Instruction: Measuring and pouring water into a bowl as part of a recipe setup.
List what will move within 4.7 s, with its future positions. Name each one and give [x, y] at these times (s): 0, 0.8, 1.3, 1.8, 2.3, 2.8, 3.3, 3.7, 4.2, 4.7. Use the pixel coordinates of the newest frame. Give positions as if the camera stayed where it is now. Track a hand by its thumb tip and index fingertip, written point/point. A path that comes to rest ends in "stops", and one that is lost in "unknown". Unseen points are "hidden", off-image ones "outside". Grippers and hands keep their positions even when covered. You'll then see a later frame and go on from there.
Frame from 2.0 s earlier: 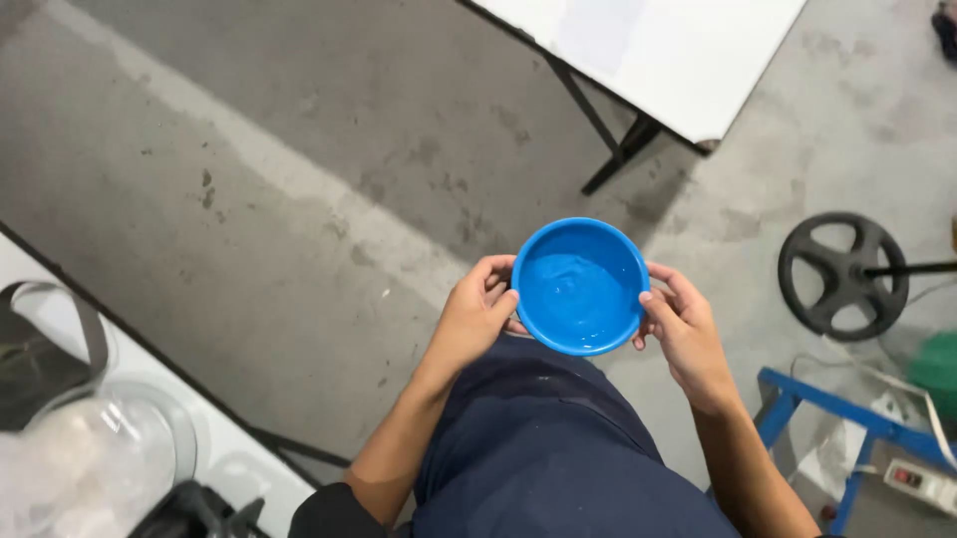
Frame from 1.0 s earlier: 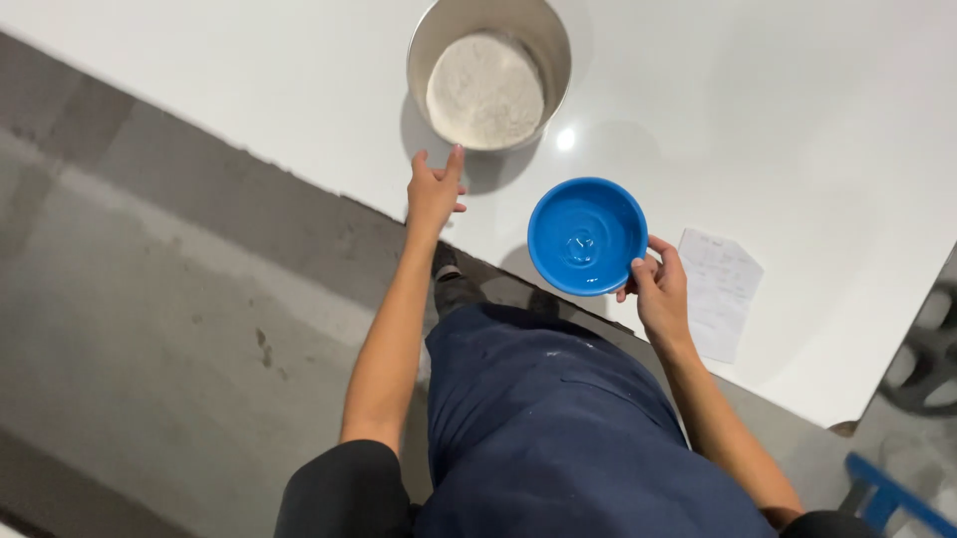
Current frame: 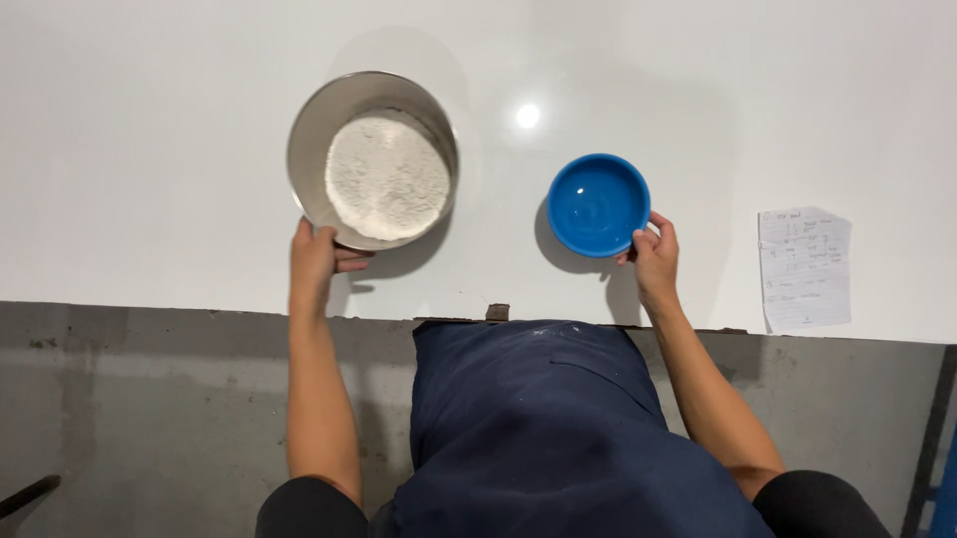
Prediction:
blue plastic bowl with water: [598, 205] [492, 181] stops
steel mixing bowl with flour: [374, 160] [311, 178] stops
handwritten recipe paper: [804, 269] [804, 269] [804, 269] [804, 269] [810, 262] [887, 249] outside [929, 286] [773, 252] [806, 243]
left hand: [332, 232]/[324, 205] [280, 255]/[284, 253] [573, 288]/[573, 285] [736, 267]/[724, 255] [756, 255]/[744, 247] [856, 252]/[839, 241] [933, 292]/[895, 255] [911, 301]/[870, 264] [651, 261]/[638, 265] [731, 282]/[763, 266]
right hand: [639, 229]/[643, 214] [532, 199]/[534, 183] [703, 288]/[700, 275] [868, 248]/[871, 234] [851, 230]/[850, 229] [934, 230]/[908, 223] outside outside [829, 238]/[830, 236] [781, 379]/[766, 343]

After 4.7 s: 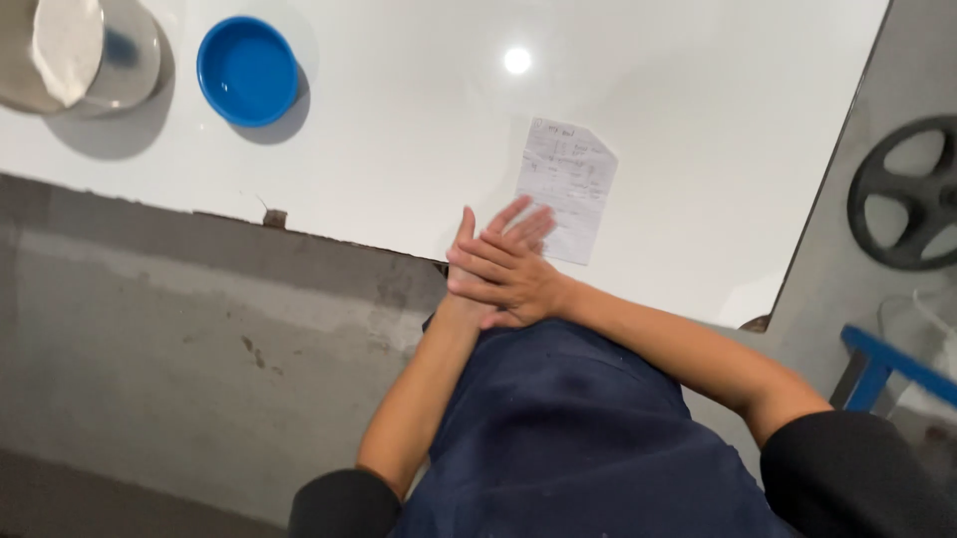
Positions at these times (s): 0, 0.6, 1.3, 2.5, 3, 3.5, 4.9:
left hand: [458, 212]/[511, 205] [437, 425]/[445, 387] outside outside outside outside outside
right hand: [479, 316]/[454, 272] [497, 442]/[449, 436] outside outside outside outside outside

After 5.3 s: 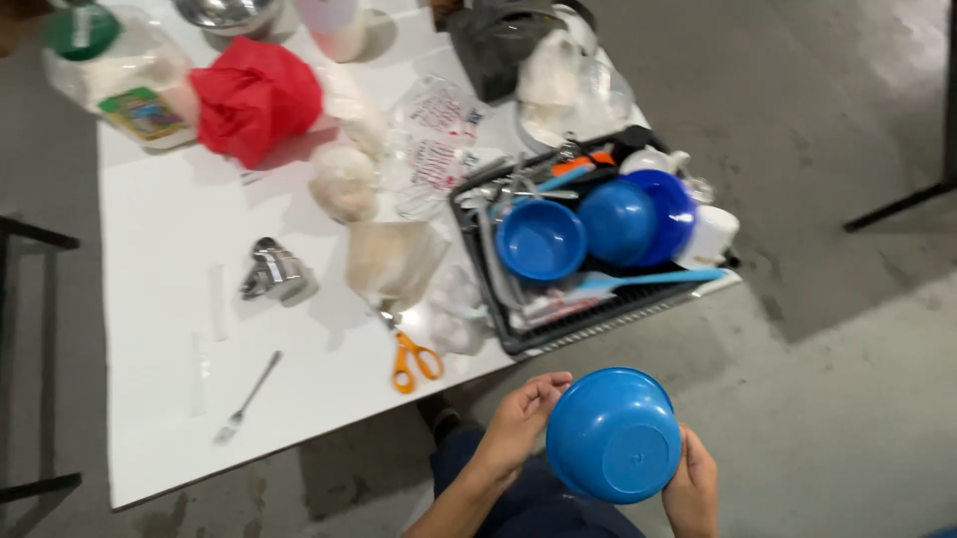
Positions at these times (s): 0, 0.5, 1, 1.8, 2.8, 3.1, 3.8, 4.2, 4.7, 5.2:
empty blue plastic bowl: [613, 435] [822, 335] outside [877, 6] outside outside outside outside stops
left hand: [556, 396]/[564, 393] [727, 302]/[745, 351] [918, 174]/[908, 176] [857, 19]/[839, 15] outside outside outside outside stops
right hand: [673, 433]/[652, 429] [886, 370]/[880, 370] outside outside outside outside outside outside outside outside

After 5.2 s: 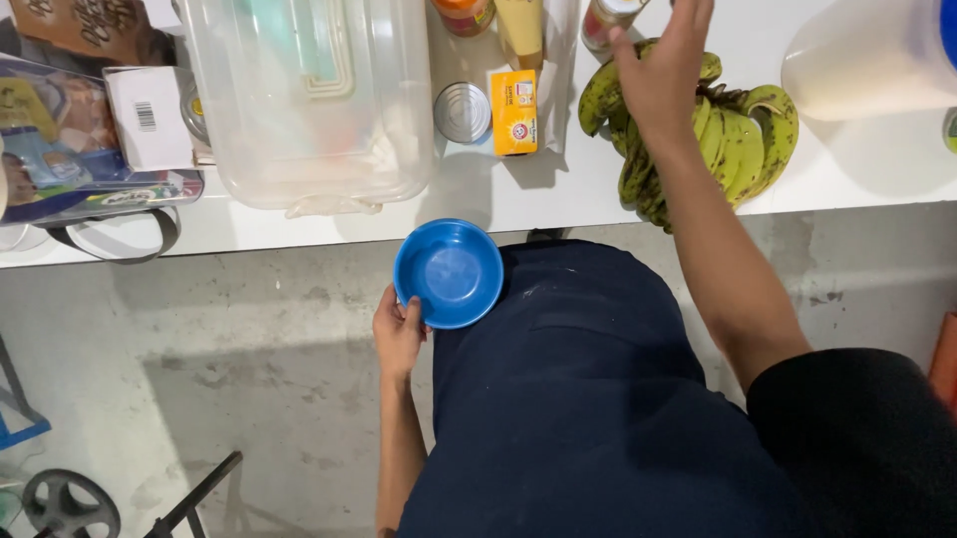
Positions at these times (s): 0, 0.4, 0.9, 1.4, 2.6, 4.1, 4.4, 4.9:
empty blue plastic bowl: [449, 273] [432, 281] [436, 279] [440, 271] [505, 278] [585, 281] [611, 299] [737, 329]
left hand: [416, 297]/[413, 280] [403, 306]/[399, 287] [406, 303]/[402, 283] [409, 295]/[405, 277] [477, 290]/[477, 276] [565, 308]/[556, 298] [606, 326]/[597, 319] [738, 364]/[725, 355]
right hand: [608, 40]/outside [490, 151]/[487, 119] [570, 67]/[613, 18] [596, 20]/outside [893, 80]/outside outside outside outside

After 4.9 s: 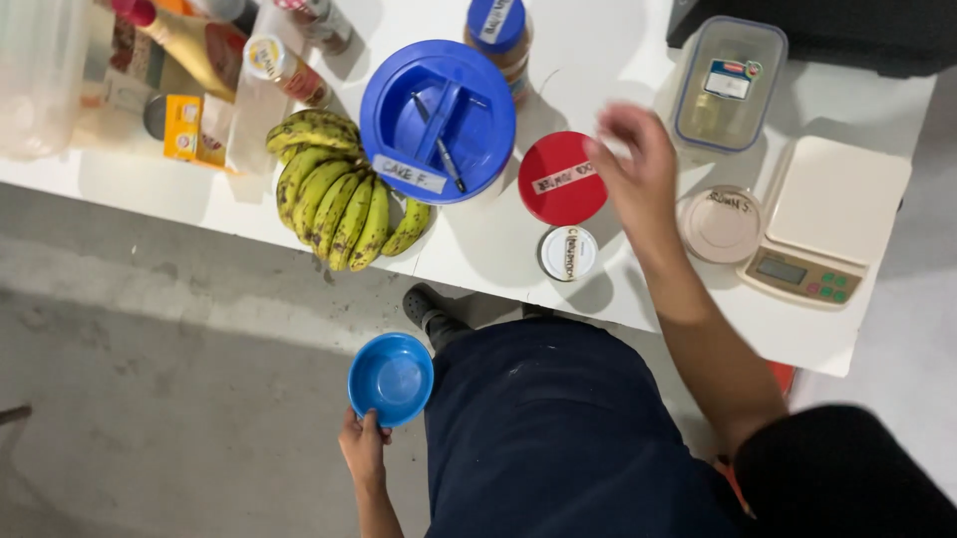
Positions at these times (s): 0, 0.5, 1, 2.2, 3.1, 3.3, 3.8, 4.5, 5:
empty blue plastic bowl: [390, 380] [384, 404] [373, 353] [327, 387] [89, 391] outside outside outside outside
small jar with labeled blue lid: [499, 36] [495, 31] [519, 31] [395, 93] hidden hidden hidden hidden hidden
left hand: [371, 409]/[372, 400] [372, 439]/[371, 428] [352, 387]/[346, 372] [322, 421]/[325, 411] [101, 425]/[100, 417] outside outside outside outside
right hand: [588, 148]/[614, 108] [471, 46]/outside [507, 66]/outside [401, 189]/[402, 157] [83, 373]/[82, 351] outside/[1, 322] outside outside outside

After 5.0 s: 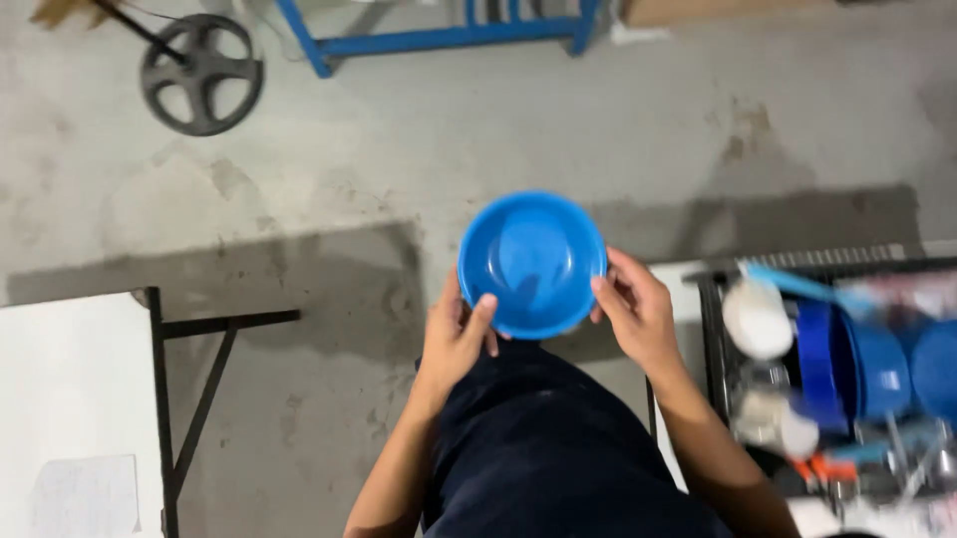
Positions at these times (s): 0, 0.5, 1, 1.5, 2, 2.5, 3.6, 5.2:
empty blue plastic bowl: [532, 265] [505, 88] outside outside outside outside outside outside
left hand: [491, 293]/[484, 269] [475, 83]/[475, 91] outside outside outside outside outside outside
right hand: [594, 282]/[596, 247] [562, 97]/[549, 81] [778, 26]/[793, 9] [903, 26]/[926, 46] outside outside outside outside

